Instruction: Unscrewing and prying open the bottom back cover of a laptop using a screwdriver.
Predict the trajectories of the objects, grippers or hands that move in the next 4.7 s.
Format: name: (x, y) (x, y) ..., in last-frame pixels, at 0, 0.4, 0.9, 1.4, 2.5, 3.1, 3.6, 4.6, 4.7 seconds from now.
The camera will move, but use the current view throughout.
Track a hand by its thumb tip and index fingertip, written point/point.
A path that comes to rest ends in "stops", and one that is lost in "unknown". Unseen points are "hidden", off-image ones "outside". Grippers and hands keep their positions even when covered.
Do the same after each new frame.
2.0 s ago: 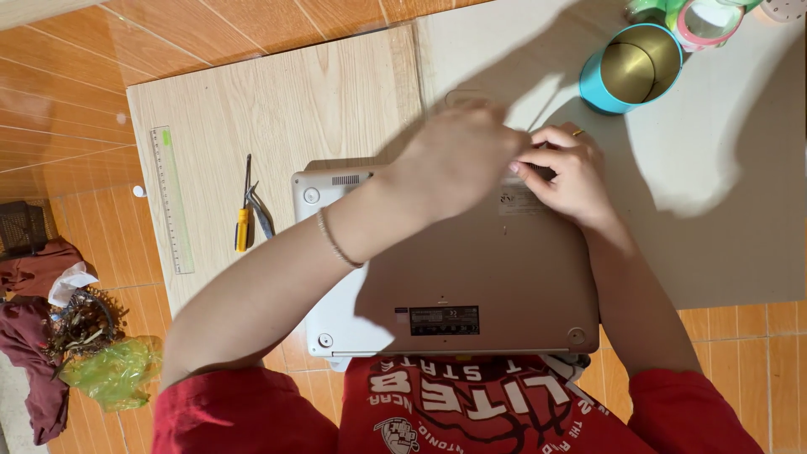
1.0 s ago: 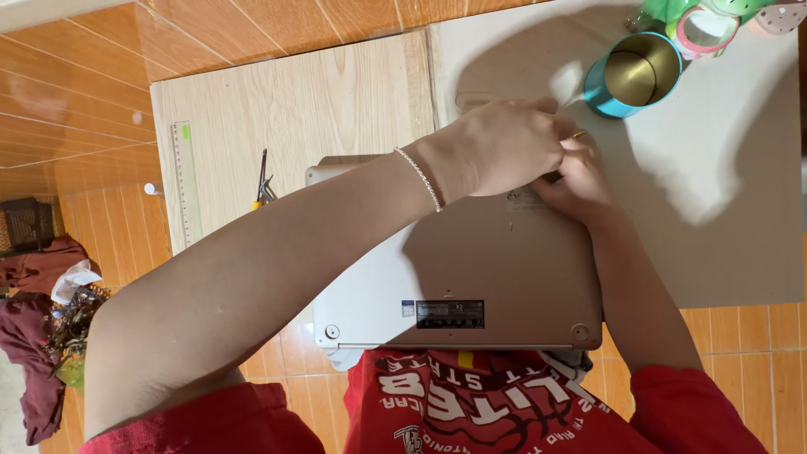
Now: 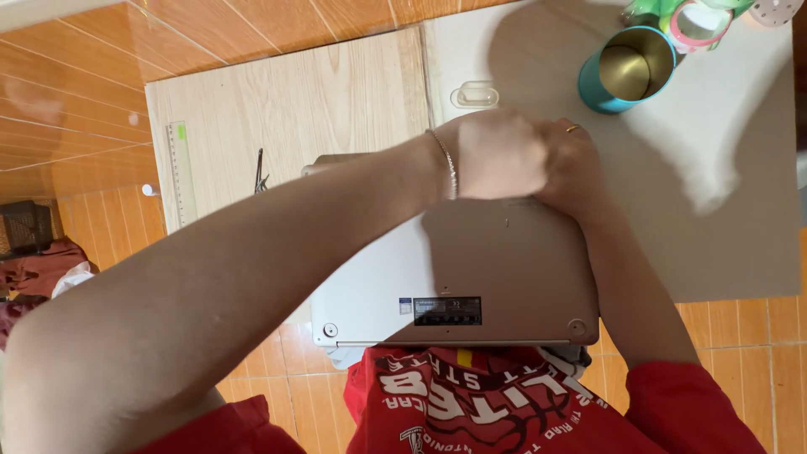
left hand: (514, 178)/(518, 168) (499, 169)/(495, 169) (529, 171)/(534, 167) (533, 152)/(539, 148) (509, 172)/(511, 158) (513, 169)/(528, 156) (516, 169)/(527, 160) (529, 180)/(537, 166) (514, 184)/(536, 172)
right hand: (521, 167)/(527, 161) (522, 166)/(525, 156) (522, 175)/(538, 135) (527, 156)/(535, 151) (517, 168)/(520, 136) (499, 170)/(506, 147) (525, 162)/(535, 138) (512, 171)/(517, 129) (510, 175)/(516, 134)

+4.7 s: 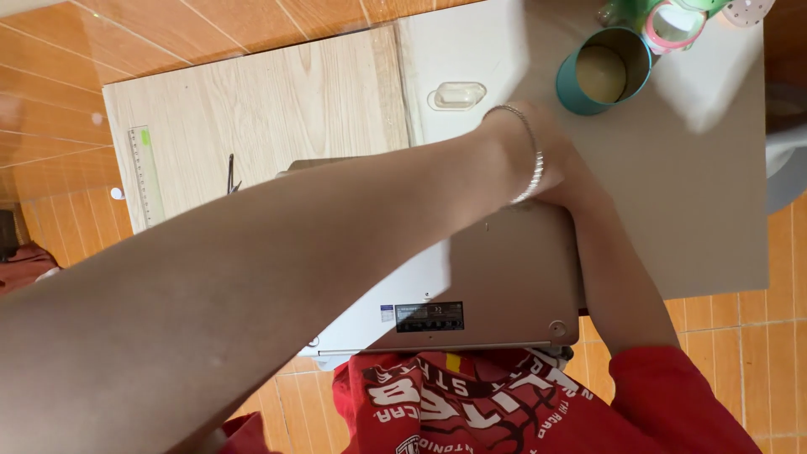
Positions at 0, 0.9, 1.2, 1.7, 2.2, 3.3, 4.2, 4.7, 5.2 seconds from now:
silver laptop: (435, 256) (435, 256) (435, 256) (435, 256) (435, 256) (435, 256) (446, 267) (443, 279) (443, 342)
left hand: (498, 184)/(519, 171) (514, 163)/(509, 161) (487, 191)/(499, 178) (510, 170)/(516, 160) (506, 166)/(502, 153) (310, 145)/(313, 124) (317, 226)/(297, 215) (265, 227)/(240, 201) (249, 316)/(205, 274)
right hand: (494, 173)/(498, 132) (488, 169)/(507, 124) (506, 165)/(510, 138) (483, 169)/(490, 128) (485, 155)/(498, 111) (489, 166)/(485, 157) (577, 187)/(587, 196) (634, 170)/(631, 172) (689, 301)/(697, 221)

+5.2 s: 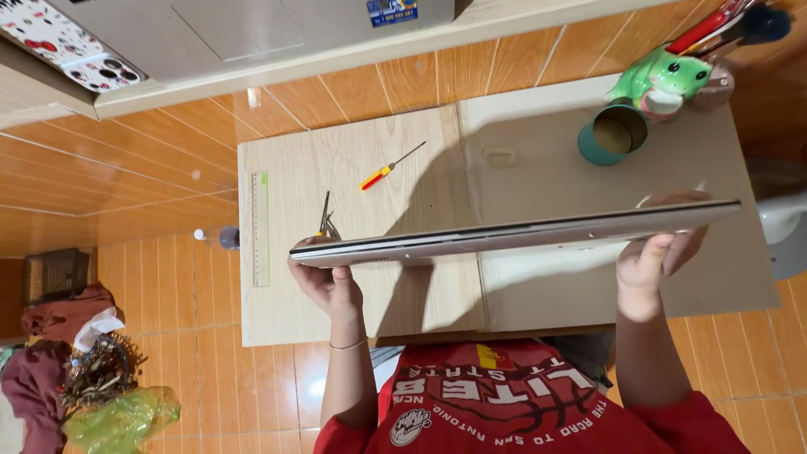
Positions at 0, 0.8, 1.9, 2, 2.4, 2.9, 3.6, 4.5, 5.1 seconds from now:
silver laptop: (504, 240) (502, 253) (468, 235) (465, 239) (470, 246) (462, 250) (437, 257) (417, 260) (428, 251)
left hand: (343, 267)/(310, 240) (372, 279)/(324, 250) (379, 263)/(357, 237) (384, 267)/(357, 239) (375, 278)/(375, 265) (380, 293)/(383, 284) (393, 292)/(341, 242) (345, 276)/(340, 254) (389, 246)/(357, 224)
right hand: (666, 234)/(668, 195) (506, 255)/(539, 223) (455, 253)/(469, 230) (457, 253)/(471, 228) (464, 264)/(461, 259) (455, 274)/(461, 273) (433, 267)/(444, 239) (391, 276)/(417, 245) (406, 244)/(418, 210)

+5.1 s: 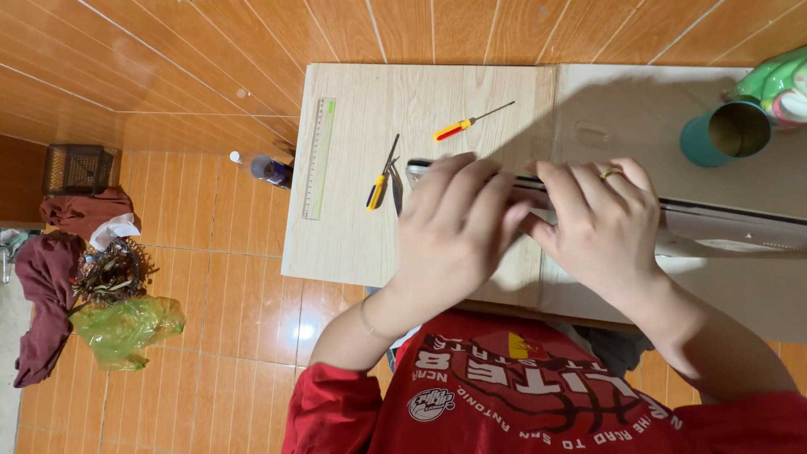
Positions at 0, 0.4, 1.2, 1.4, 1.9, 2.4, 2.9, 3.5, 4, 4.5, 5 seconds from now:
silver laptop: (618, 217) (610, 222) (611, 223) (610, 221) (617, 223) (651, 237) (664, 228) (598, 251) (582, 280) (607, 203) (625, 195)
red and yellow screwdriver: (472, 121) (472, 121) (472, 121) (472, 121) (472, 121) (472, 121) (472, 121) (472, 121) (470, 138) (365, 93) (512, 203)
left hand: (527, 206)/(502, 173) (560, 161)/(517, 187) (620, 172)/(561, 188) (620, 154)/(567, 178) (546, 218)/(521, 177) (621, 242)/(627, 203) (632, 227)/(635, 191) (445, 135)/(427, 101) (455, 158)/(459, 132) (376, 106)/(374, 96) (524, 210)/(525, 204)
right hand: (514, 211)/(544, 176) (590, 239)/(620, 196) (590, 229)/(630, 208) (591, 225)/(632, 208) (662, 257)/(709, 218) (686, 263)/(740, 235) (686, 254)/(742, 227) (678, 291)/(741, 277) (673, 333)/(729, 334) (691, 243)/(771, 227) (716, 251)/(797, 237)

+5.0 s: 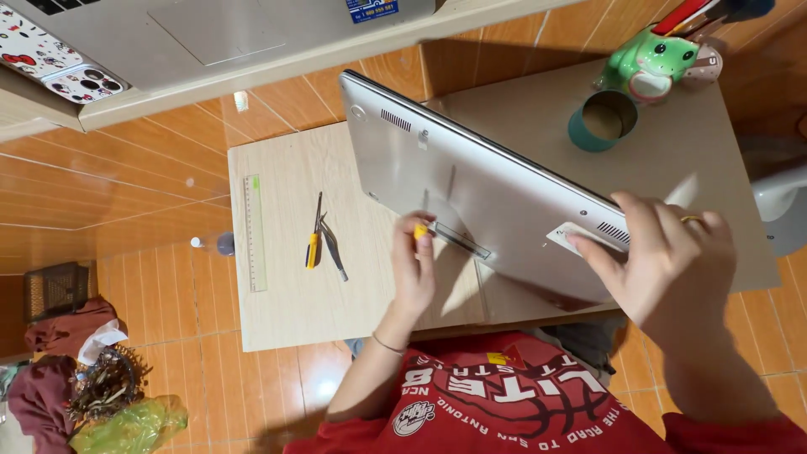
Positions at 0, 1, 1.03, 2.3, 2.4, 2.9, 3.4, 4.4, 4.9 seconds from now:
silver laptop: (492, 202) (459, 149) (460, 150) (447, 146) stops
red and yellow screwdriver: (421, 227) (437, 179) (444, 183) (442, 223) (444, 223) (456, 221) stops
left hand: (427, 232)/(428, 226) (439, 185)/(443, 174) (443, 191)/(446, 178) (433, 231)/(436, 207) (433, 234)/(438, 208) (427, 266)/(452, 217) (458, 255)/(449, 212) (444, 252)/(447, 218) (444, 246)/(430, 223)
right hand: (576, 232)/(628, 205) (545, 191)/(546, 143) (546, 193)/(548, 143) (521, 179)/(550, 155) (523, 177)/(550, 154) (521, 178)/(549, 155) (523, 181)/(550, 157) (521, 180)/(550, 157) (518, 186)/(548, 159)

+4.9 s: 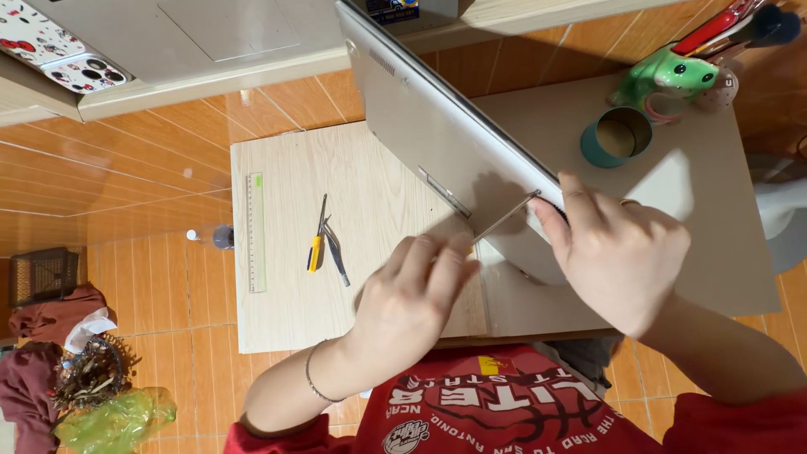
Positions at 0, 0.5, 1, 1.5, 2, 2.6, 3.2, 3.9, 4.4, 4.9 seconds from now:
red and yellow screwdriver: (473, 243) (466, 243) (472, 235) (463, 233) (459, 235) stops
left hand: (458, 265)/(446, 241) (462, 252)/(452, 251) (452, 259)/(464, 229) (453, 245)/(461, 232) (448, 264)/(455, 221) (449, 221)/(441, 197) (449, 234)/(442, 204) (458, 238)/(443, 211) (445, 231)/(437, 218) (450, 247)/(436, 226)
right hand: (536, 205)/(569, 180) (530, 206)/(565, 185) (532, 202)/(567, 180) (523, 205)/(561, 179) (529, 196)/(561, 175) (526, 203)/(558, 181) (528, 206)/(561, 179) (530, 204)/(560, 176) (526, 206)/(564, 182) (519, 204)/(566, 189)

